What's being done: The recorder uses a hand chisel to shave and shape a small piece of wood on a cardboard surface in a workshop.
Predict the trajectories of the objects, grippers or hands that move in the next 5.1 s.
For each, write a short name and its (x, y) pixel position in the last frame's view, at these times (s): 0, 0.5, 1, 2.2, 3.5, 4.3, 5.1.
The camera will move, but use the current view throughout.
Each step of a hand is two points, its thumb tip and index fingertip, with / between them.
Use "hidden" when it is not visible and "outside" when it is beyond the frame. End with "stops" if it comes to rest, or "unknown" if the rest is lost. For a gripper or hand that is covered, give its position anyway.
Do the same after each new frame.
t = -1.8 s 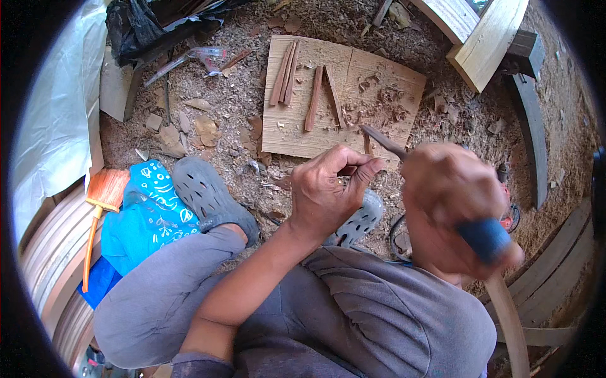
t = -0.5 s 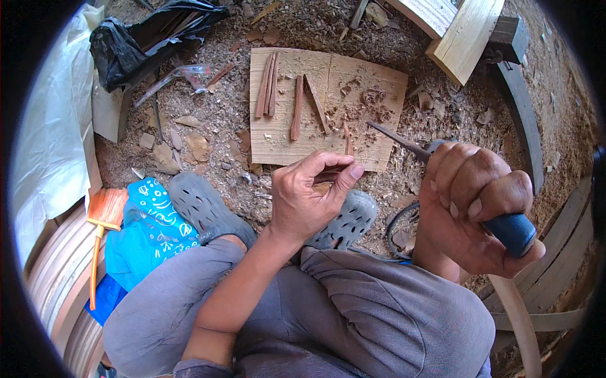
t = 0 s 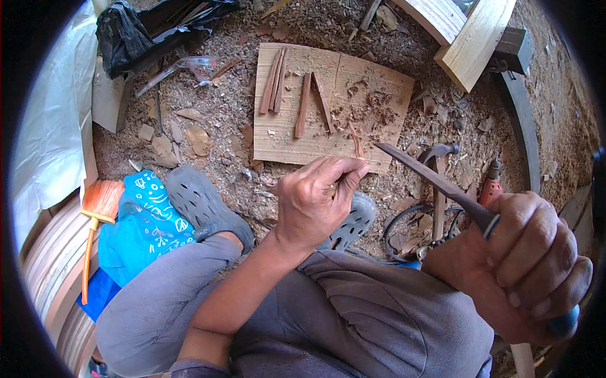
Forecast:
blue-handled wood chisel: (478, 215) (475, 216) (465, 193) (423, 191) (431, 192) (439, 199) (404, 173)
left hand: (365, 169)/(355, 163) (370, 171)/(362, 168) (373, 173)/(363, 169) (369, 170)/(359, 166) (372, 170)/(363, 167) (375, 171)/(367, 167) (370, 168)/(363, 163)
right hand: (564, 269)/(505, 251) (527, 269)/(467, 233) (565, 291)/(505, 254) (529, 313)/(461, 263) (529, 307)/(462, 257) (524, 290)/(441, 237) (513, 292)/(445, 242)

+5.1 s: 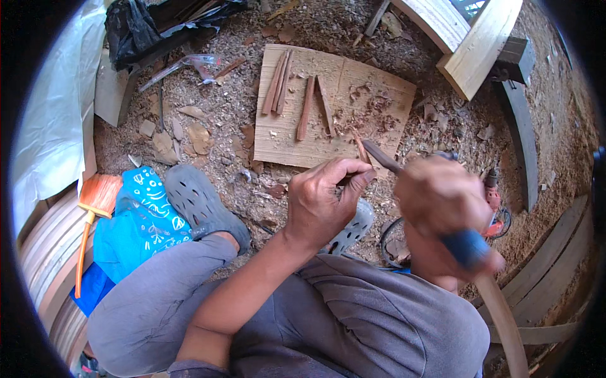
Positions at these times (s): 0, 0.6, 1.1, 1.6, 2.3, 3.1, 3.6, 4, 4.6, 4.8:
blue-handled wood chisel: (407, 178) (405, 165) (411, 169) (435, 172) (458, 173) (445, 173) (438, 171) (459, 201) (441, 180) (435, 189)
small tapered wooden peg: (363, 154) (364, 154) (363, 152) (364, 150) (352, 153) (355, 154) (352, 148) (355, 151) (359, 148) (361, 150)
left hand: (370, 172)/(363, 167) (370, 173)/(362, 168) (370, 171)/(364, 166) (374, 168)/(362, 161) (355, 174)/(350, 163) (359, 178)/(357, 166) (353, 165)/(348, 157) (354, 167)/(349, 160) (363, 167)/(358, 162) (365, 169)/(359, 166)
right hand: (513, 299)/(446, 248) (516, 277)/(446, 229) (520, 288)/(448, 230) (538, 292)/(466, 234) (546, 263)/(499, 225) (543, 262)/(487, 222) (545, 266)/(484, 226) (554, 334)/(510, 283) (540, 308)/(485, 238) (490, 302)/(427, 222)

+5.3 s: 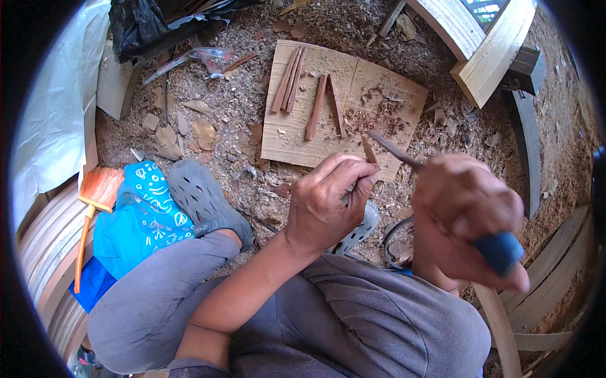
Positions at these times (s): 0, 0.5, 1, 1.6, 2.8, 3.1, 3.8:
blue-handled wood chisel: (424, 173) (410, 171) (403, 161) (414, 174) (454, 191) (464, 199) (433, 195)
small tapered wooden peg: (370, 155) (369, 155) (370, 154) (372, 153) (363, 156) (366, 168) (365, 167)
left hand: (370, 172)/(370, 167) (372, 172)/(371, 166) (372, 173)/(374, 166) (371, 171)/(372, 165) (368, 176)/(357, 172) (372, 187)/(362, 181) (374, 186)/(359, 186)
right hand: (510, 299)/(450, 223) (443, 254)/(434, 227) (509, 290)/(445, 214) (509, 301)/(441, 230) (531, 305)/(492, 247) (529, 315)/(498, 255) (515, 314)/(466, 252)

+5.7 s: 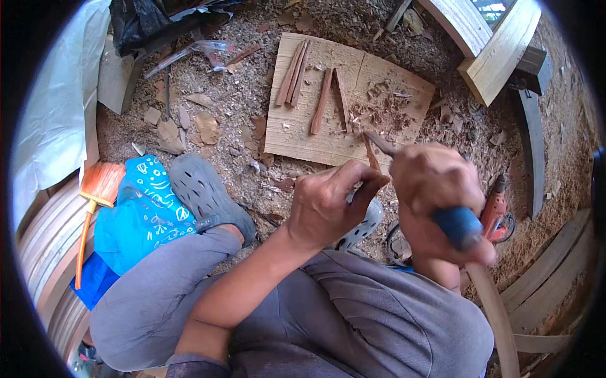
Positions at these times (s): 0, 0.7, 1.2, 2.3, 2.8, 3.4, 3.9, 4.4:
blue-handled wood chisel: (405, 164) (461, 179) (485, 176) (469, 196) (479, 175) (508, 209) (477, 206) (476, 190)
small tapered wooden peg: (373, 161) (368, 155) (386, 142) (396, 158) (392, 162) (385, 159) (395, 160) (402, 162)
left hand: (384, 180)/(372, 178) (375, 175)/(362, 170) (361, 159)/(357, 146) (358, 153)/(360, 141) (356, 172)/(358, 162) (375, 180)/(373, 167) (391, 184)/(393, 177) (398, 189)/(404, 180)
right hand: (510, 285)/(443, 209) (540, 302)/(497, 233) (447, 158)/(447, 137) (435, 186)/(433, 167) (449, 158)/(453, 135) (555, 250)/(521, 185) (537, 308)/(499, 268) (543, 285)/(497, 242)

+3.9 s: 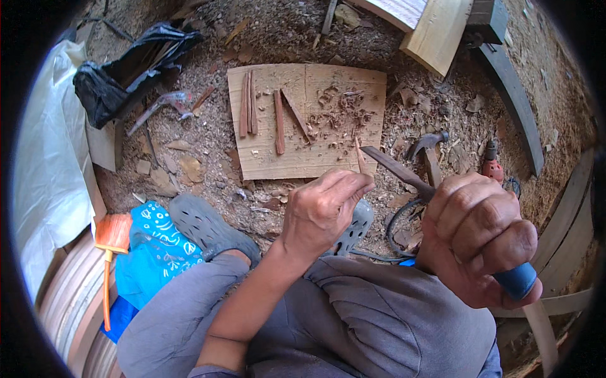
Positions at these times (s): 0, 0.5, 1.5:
blue-handled wood chisel: (431, 195) (423, 178) (382, 168)
left hand: (363, 187)/(363, 179) (372, 190)/(374, 180) (368, 191)/(376, 182)
right hand: (529, 292)/(471, 255) (528, 268)/(458, 228) (506, 274)/(430, 230)

